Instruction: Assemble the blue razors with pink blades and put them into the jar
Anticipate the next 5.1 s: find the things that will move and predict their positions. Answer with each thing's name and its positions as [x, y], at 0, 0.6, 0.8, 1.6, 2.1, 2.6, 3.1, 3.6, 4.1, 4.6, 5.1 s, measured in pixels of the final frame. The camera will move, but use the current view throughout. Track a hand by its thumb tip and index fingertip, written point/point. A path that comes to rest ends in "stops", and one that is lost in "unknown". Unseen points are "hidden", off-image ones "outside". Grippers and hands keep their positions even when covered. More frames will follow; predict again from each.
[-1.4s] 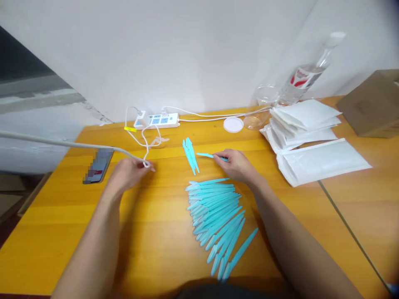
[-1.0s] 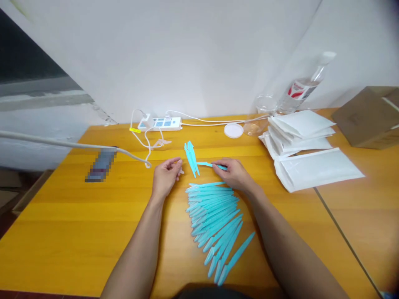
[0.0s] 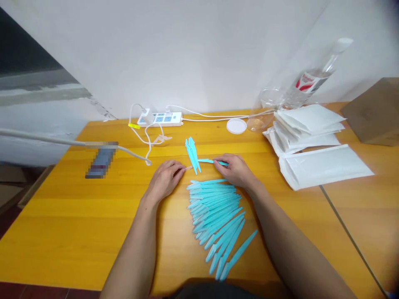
blue razor: [213, 161] [208, 166] [209, 166] [210, 181] [210, 181] [210, 181] [210, 181] [210, 181] hidden hidden hidden
blue razor: hidden hidden hidden [195, 154] [200, 152] [211, 162] [207, 167] [207, 168] [213, 181] stops
blue razor: hidden hidden hidden hidden [197, 150] [197, 150] [197, 150] [197, 150] [197, 150] [198, 149] [210, 152]
pale pink razor blade cover: hidden hidden hidden hidden hidden [182, 161] [188, 167] [194, 169] hidden hidden hidden
left hand: [185, 170]/[187, 170] [190, 169]/[190, 168] [188, 168]/[189, 168] [185, 187]/[187, 188] [151, 149]/[152, 147] [179, 161]/[179, 164] [188, 166]/[188, 170] [192, 169]/[192, 171] [201, 196]/[203, 195] [161, 159]/[160, 158] [159, 142]/[158, 143]
right hand: [215, 162]/[211, 163] [212, 167]/[208, 166] [213, 167]/[209, 166] [198, 158]/[203, 158] [204, 159]/[206, 160] [213, 160]/[215, 168] [211, 165]/[214, 170] [210, 167]/[212, 172] [218, 156]/[220, 163] [202, 153]/[204, 152] [222, 161]/[220, 162]

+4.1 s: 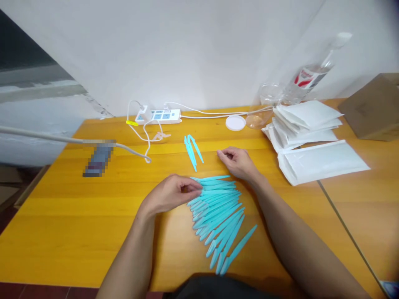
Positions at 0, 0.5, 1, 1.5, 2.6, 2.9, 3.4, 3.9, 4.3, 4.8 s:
blue razor: [197, 149] [197, 146] [210, 149] [213, 162] [212, 169] [212, 178] stops
blue razor: hidden hidden hidden hidden hidden [191, 155] [191, 154] [202, 156] [205, 158] [203, 164]
pale pink razor blade cover: hidden hidden hidden [180, 164] [197, 168] [194, 180] hidden hidden hidden hidden
left hand: [200, 193]/[202, 192] [159, 156]/[158, 155] [157, 140]/[156, 140] [180, 163]/[179, 162] [195, 172]/[199, 171] [193, 191]/[200, 186] [166, 170]/[169, 165] [160, 148]/[161, 148] [182, 160]/[181, 162] [179, 164]/[178, 165]
right hand: [218, 153]/[219, 160] [201, 151]/[203, 149] [221, 158]/[219, 158] [224, 167]/[222, 169] [220, 169]/[218, 174] [218, 166]/[222, 174] [193, 158]/[197, 156] [204, 159]/[205, 162] [214, 160]/[214, 159] [214, 164]/[213, 163]

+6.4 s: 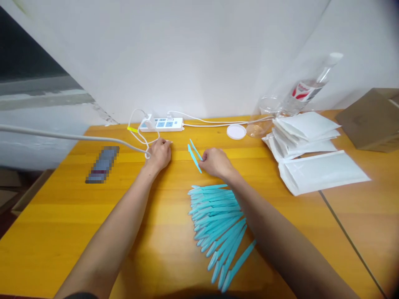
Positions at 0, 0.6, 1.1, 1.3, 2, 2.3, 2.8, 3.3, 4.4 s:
blue razor: [197, 151] [215, 168] [218, 170] [219, 171] [217, 170] [212, 171] [215, 190] [222, 216] [222, 216]
blue razor: [195, 159] [195, 159] [195, 159] [195, 159] [195, 159] [195, 159] [195, 159] [194, 157] [208, 169]
pale pink razor blade cover: hidden hidden hidden hidden [192, 169] [195, 172] [198, 191] hidden hidden
pale pink razor blade cover: hidden hidden hidden hidden [165, 141] [165, 141] [165, 141] [164, 141] [187, 170]
left hand: [169, 149]/[172, 145] [175, 161]/[175, 160] [182, 173]/[184, 170] [181, 172]/[183, 171] [190, 174]/[192, 171] [191, 173]/[192, 179] [198, 191]/[198, 202] [166, 150]/[170, 144] [185, 170]/[184, 171]
right hand: [203, 163]/[204, 163] [226, 169]/[226, 170] [231, 173]/[231, 172] [231, 173]/[231, 173] [232, 172]/[232, 174] [230, 172]/[230, 177] [220, 183]/[218, 176] [198, 164]/[201, 162] [224, 171]/[219, 172]

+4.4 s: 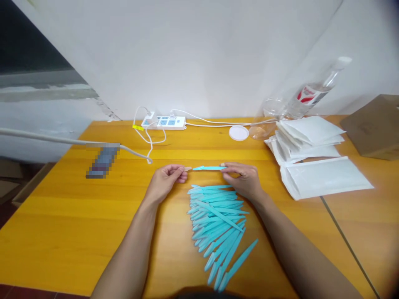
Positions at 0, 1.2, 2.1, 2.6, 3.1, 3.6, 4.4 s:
clear plastic jar: [267, 118] [267, 118] [267, 118] [267, 118] [252, 149] [254, 162] [248, 162]
pile of blue razors: [218, 226] [218, 226] [210, 222] [217, 223] stops
blue razor: [209, 169] [210, 189] hidden hidden hidden hidden hidden
pale pink razor blade cover: [188, 169] [195, 189] hidden hidden hidden hidden hidden
blue razor: hidden hidden hidden hidden [213, 186] [213, 184] [255, 156]
left hand: [185, 169]/[185, 170] [197, 188]/[195, 196] [143, 185]/[118, 163] [209, 210]/[211, 180] [199, 190]/[206, 178] [194, 183]/[194, 184] [261, 143]/[264, 143]
right hand: [225, 172]/[220, 173] [226, 192]/[221, 193] [217, 264]/[215, 203] [278, 98]/[296, 92] [245, 153]/[258, 115] [244, 173]/[275, 140] [260, 149]/[252, 142]

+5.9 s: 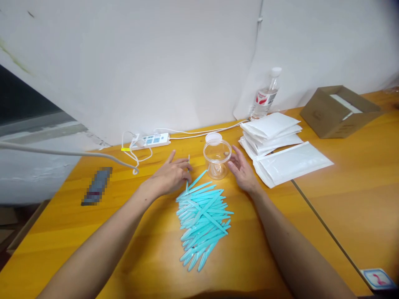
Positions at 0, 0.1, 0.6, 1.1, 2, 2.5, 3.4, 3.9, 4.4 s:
blue razor: [188, 172] [193, 176] [197, 174] [184, 141] [212, 167] [212, 165] [209, 160] [209, 160] hidden
blue razor: [195, 183] [195, 183] [201, 176] [189, 141] [214, 167] [215, 165] [213, 162] [213, 162] hidden
small bunch of blue razors: hidden hidden hidden hidden hidden hidden [204, 192] [210, 195] [188, 172]
left hand: [185, 180]/[190, 187] [188, 184]/[190, 192] [197, 182]/[194, 179] [191, 144]/[189, 146] [218, 160]/[218, 161] [219, 155]/[218, 153] [187, 184]/[187, 185] [199, 198]/[200, 197] [188, 177]/[182, 184]
right hand: [227, 164]/[232, 146] [229, 163]/[232, 146] [229, 162]/[231, 146] [222, 168]/[227, 148] [214, 176]/[217, 159] [214, 175]/[216, 161] [213, 176]/[217, 160] stops

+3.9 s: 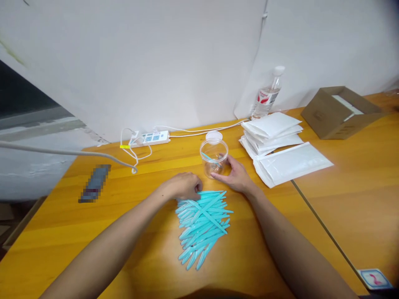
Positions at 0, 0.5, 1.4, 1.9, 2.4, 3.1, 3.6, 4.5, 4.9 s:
small bunch of blue razors: [209, 194] [188, 170] [214, 162] [211, 167] [213, 162] [207, 159] stops
blue razor: hidden hidden hidden hidden [211, 217] [211, 217] [214, 223] [199, 143] [213, 155]
left hand: [198, 197]/[199, 195] [188, 175]/[181, 182] [207, 151]/[208, 149] [219, 155]/[219, 156] [206, 155]/[209, 158] [192, 206]/[197, 208] [221, 206]/[218, 205] [195, 139]/[192, 122] [197, 166]/[199, 163]

